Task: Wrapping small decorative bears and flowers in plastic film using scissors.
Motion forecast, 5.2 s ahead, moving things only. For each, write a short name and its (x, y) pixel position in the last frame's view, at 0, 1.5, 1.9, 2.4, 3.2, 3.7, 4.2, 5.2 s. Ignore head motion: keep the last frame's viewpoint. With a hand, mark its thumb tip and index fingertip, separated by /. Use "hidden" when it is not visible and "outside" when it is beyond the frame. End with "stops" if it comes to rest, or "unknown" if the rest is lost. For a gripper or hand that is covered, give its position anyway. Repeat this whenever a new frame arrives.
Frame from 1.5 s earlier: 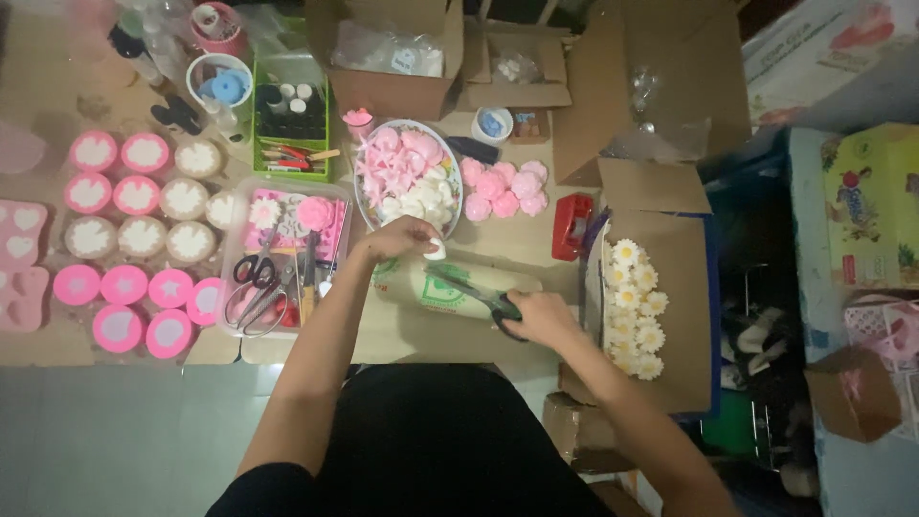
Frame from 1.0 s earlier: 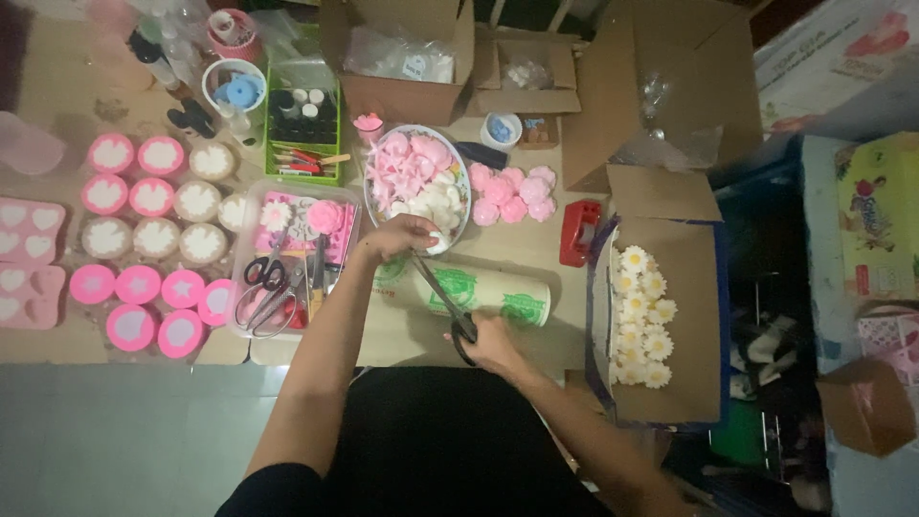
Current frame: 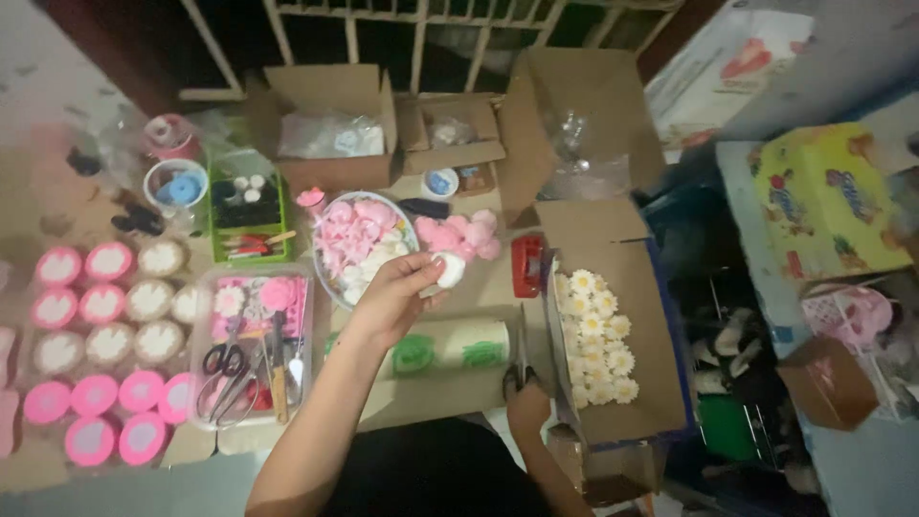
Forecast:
small white decorative bear: (448, 269) (600, 313) (607, 330) (581, 284) (577, 290) (570, 287) (583, 270) (578, 283)
left hand: (436, 265)/(444, 262) (599, 303)/(597, 308) (607, 325)/(605, 323) (580, 292)/(579, 274) (580, 299)/(579, 274) (587, 302)/(588, 272) (590, 292)/(563, 222) (586, 295)/(580, 244)
right hand: (508, 374)/(526, 381) (599, 297)/(613, 281) (612, 322)/(629, 302) (628, 272)/(621, 251) (578, 276)/(579, 273) (586, 297)/(581, 276) (601, 283)/(595, 272) (595, 253)/(591, 253)

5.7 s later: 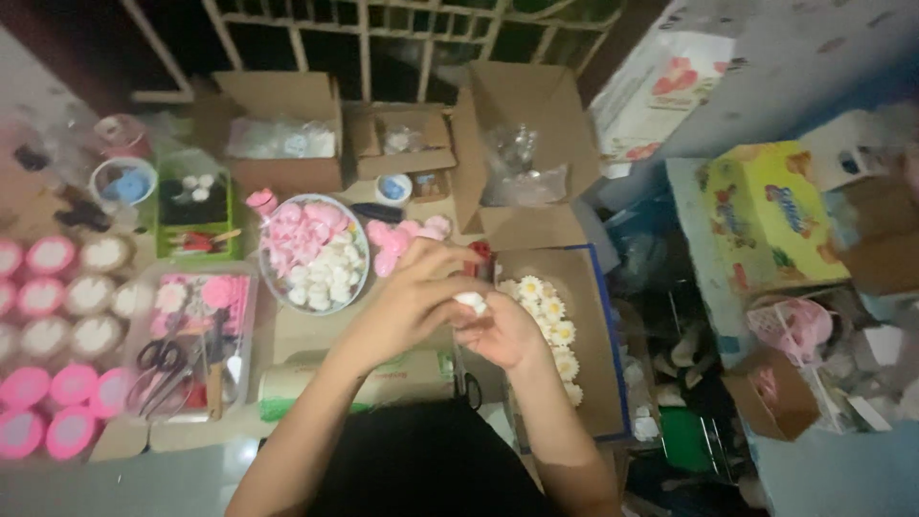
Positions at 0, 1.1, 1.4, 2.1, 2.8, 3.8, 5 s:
roll of plastic film with green print: (359, 385) (359, 385) (359, 385) (376, 387) (363, 384) (361, 341) (374, 333)
small white decorative bear: (471, 303) (293, 271) hidden hidden hidden hidden hidden
left hand: (459, 310)/(483, 277) (291, 273)/(288, 263) (291, 274)/(280, 264) (280, 281)/(275, 263) (248, 405)/(257, 414) (287, 360)/(283, 341) (294, 340)/(294, 339)
right hand: (473, 287)/(462, 286) (453, 334)/(453, 339) (446, 337)/(445, 340) (465, 355)/(464, 357) (449, 357)/(444, 367) (302, 347)/(305, 331) (329, 285)/(337, 275)

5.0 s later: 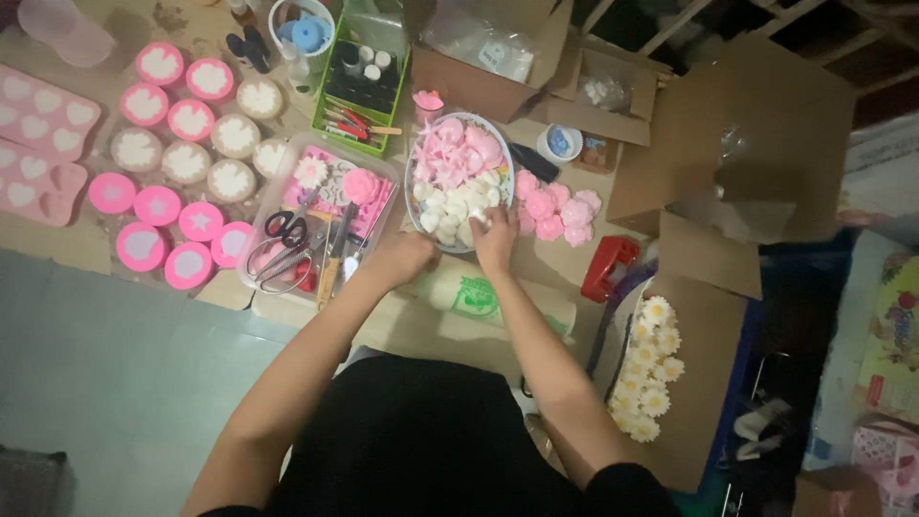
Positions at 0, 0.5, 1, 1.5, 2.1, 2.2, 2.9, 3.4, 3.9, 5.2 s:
black-handled scissors: (527, 385) (527, 385) (527, 385) (527, 385) (527, 385) (527, 385) (527, 385) (527, 385) (527, 385) (508, 387)
left hand: (429, 265)/(429, 264) (430, 265)/(432, 265) (439, 258)/(436, 259) (438, 252)/(437, 252) (443, 243)/(446, 236) (440, 246)/(446, 240) (441, 251)/(452, 234) (440, 259)/(451, 238) (438, 276)/(440, 258) (442, 264)/(445, 259)
right hand: (472, 219)/(485, 213) (471, 201)/(484, 195) (442, 189)/(452, 182) (438, 214)/(439, 197) (446, 247)/(438, 236) (444, 249)/(437, 242) (435, 272)/(440, 244) (433, 276)/(434, 256) (436, 276)/(444, 258) (522, 373)/(489, 405)

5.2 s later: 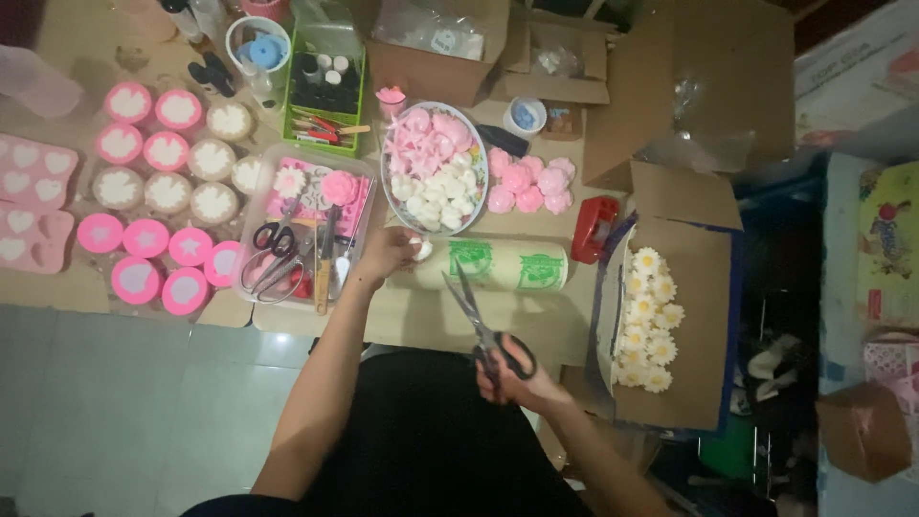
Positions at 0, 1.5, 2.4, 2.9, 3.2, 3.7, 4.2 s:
black-handled scissors: (484, 330) (484, 306) (641, 401) stops
small white decorative bear: (421, 248) (410, 201) (511, 218) (508, 227) (519, 241) (516, 248) (515, 232)
left hand: (418, 246)/(421, 241) (410, 211)/(411, 197) (498, 218)/(505, 209) (494, 220)/(506, 212) (510, 235)/(519, 226) (507, 236)/(513, 236) (515, 239)/(509, 227)
right hand: (509, 332)/(483, 370) (492, 320)/(501, 304) (540, 281)/(546, 265) (530, 241)/(536, 239) (528, 236)/(535, 232) (526, 240)/(537, 235) (558, 236)/(561, 222)

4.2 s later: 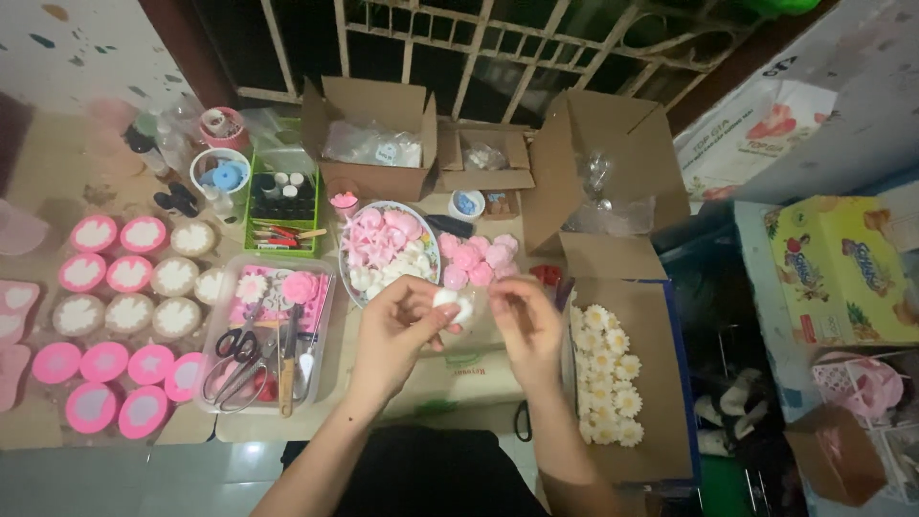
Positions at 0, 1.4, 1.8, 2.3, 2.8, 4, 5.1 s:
small white decorative bear: (452, 306) (451, 304) (459, 296) (485, 295) (475, 305) hidden hidden
left hand: (453, 312)/(448, 302) (448, 304)/(450, 288) (458, 297)/(459, 283) (490, 321)/(468, 251) (480, 307)/(460, 252) (467, 374)/(472, 355) (332, 344)/(327, 341)
right hand: (490, 304)/(490, 293) (460, 306)/(448, 290) (467, 311)/(464, 306) (502, 298)/(499, 294) (498, 287)/(500, 288) (450, 357)/(451, 367) (529, 366)/(535, 365)

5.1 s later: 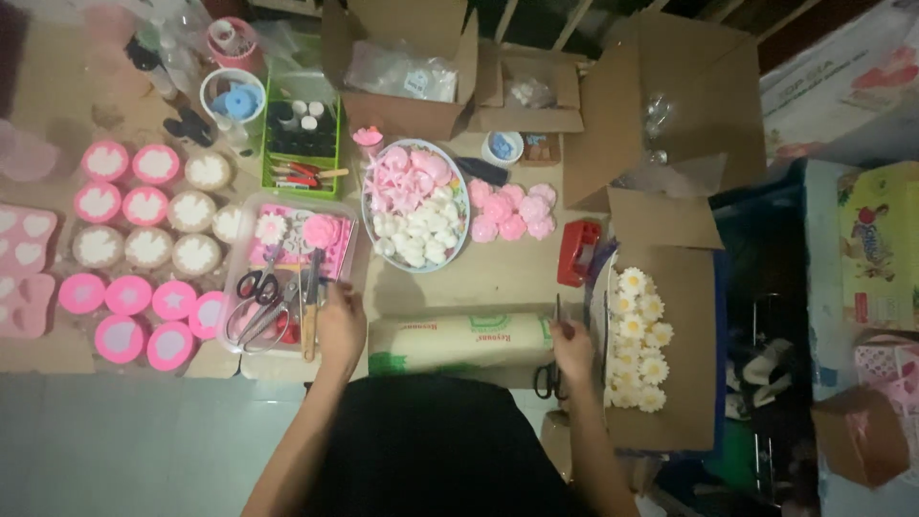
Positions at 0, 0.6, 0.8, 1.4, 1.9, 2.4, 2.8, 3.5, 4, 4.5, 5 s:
roll of plastic film with green print: (461, 343) (441, 349) (440, 343) (430, 339) (436, 349) (430, 342) (431, 337) (429, 340) (427, 330) (430, 341) (437, 346)
left hand: (355, 294)/(349, 291) (357, 328)/(346, 324) (387, 336)/(367, 321) (460, 320)/(454, 314) (437, 333)/(431, 321) (431, 348)/(429, 317) (432, 341)/(430, 311) (460, 313)/(459, 300) (452, 296)/(454, 291) stops
right hand: (556, 324)/(561, 323) (516, 310)/(515, 314) (506, 296)/(502, 301) (513, 299)/(502, 305) (471, 336)/(466, 325) (466, 312)/(467, 310) (472, 312)/(473, 309) (469, 302)/(471, 296) (503, 319)/(507, 322) (504, 314)/(508, 312) (439, 317)/(449, 301)

